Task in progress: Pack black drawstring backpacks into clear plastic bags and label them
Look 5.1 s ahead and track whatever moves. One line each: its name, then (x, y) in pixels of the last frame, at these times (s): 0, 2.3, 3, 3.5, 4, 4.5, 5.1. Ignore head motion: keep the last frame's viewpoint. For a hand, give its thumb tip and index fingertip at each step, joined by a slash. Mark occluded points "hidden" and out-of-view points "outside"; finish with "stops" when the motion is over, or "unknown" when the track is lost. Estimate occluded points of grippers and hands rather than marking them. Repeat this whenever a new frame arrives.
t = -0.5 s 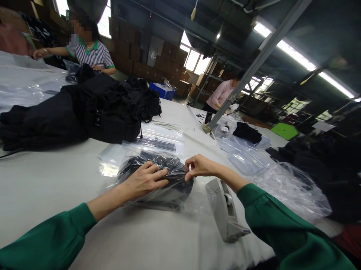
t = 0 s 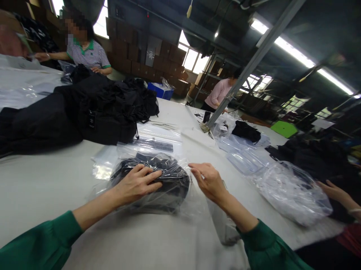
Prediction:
black backpack in clear plastic bag: (151, 184) (157, 192) (143, 195) (144, 189) (134, 193) (140, 188) (141, 189)
left hand: (154, 184)/(160, 183) (128, 176)/(127, 172) (126, 173)/(124, 168) (125, 172)/(125, 167) (124, 171)/(124, 167) (123, 172)/(124, 167) (129, 172)/(126, 164)

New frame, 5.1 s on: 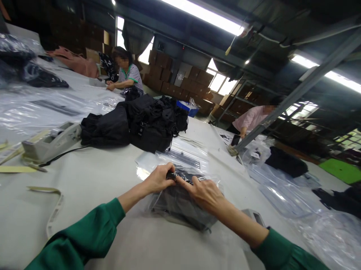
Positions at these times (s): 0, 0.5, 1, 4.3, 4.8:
black backpack in clear plastic bag: (185, 201) (191, 196) (192, 188) (175, 212) (168, 218)
left hand: (174, 182)/(173, 174) (174, 180)/(173, 174) (173, 182)/(172, 174) (141, 179)/(138, 179) (144, 181)/(136, 186)
right hand: (194, 186)/(177, 177) (190, 168)/(177, 175) (193, 157)/(186, 155) (225, 210)/(216, 210) (202, 196)/(203, 194)

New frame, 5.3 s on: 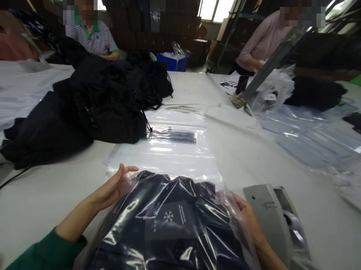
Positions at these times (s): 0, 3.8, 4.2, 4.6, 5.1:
black backpack in clear plastic bag: (169, 225) (166, 235) stops
yellow label backing strip: hidden (17, 254) (107, 217) (156, 213) (183, 204)
left hand: (131, 167)/(138, 170) outside/(1, 241) unknown

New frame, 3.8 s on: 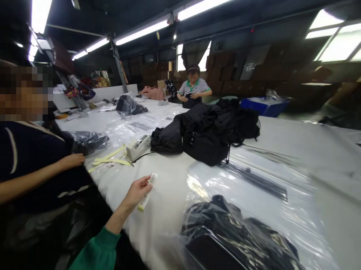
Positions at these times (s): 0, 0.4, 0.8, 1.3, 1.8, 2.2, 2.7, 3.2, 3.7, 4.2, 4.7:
yellow label backing strip: (147, 192) (207, 199) (241, 220) (269, 230) (266, 230) (260, 223) (273, 234) (276, 250) (285, 251) outside outside
white barcode sticker: (152, 180) (240, 213) (274, 246) (309, 243) (330, 242) (331, 246) outside outside outside hidden outside
left hand: (154, 184)/(155, 181) (234, 219)/(231, 200) (272, 243)/(261, 209) (319, 214)/(305, 199) (357, 261)/(328, 228) (346, 243)/(326, 248) outside/(308, 255) outside/(300, 259) outside outside (275, 233)/(283, 229)

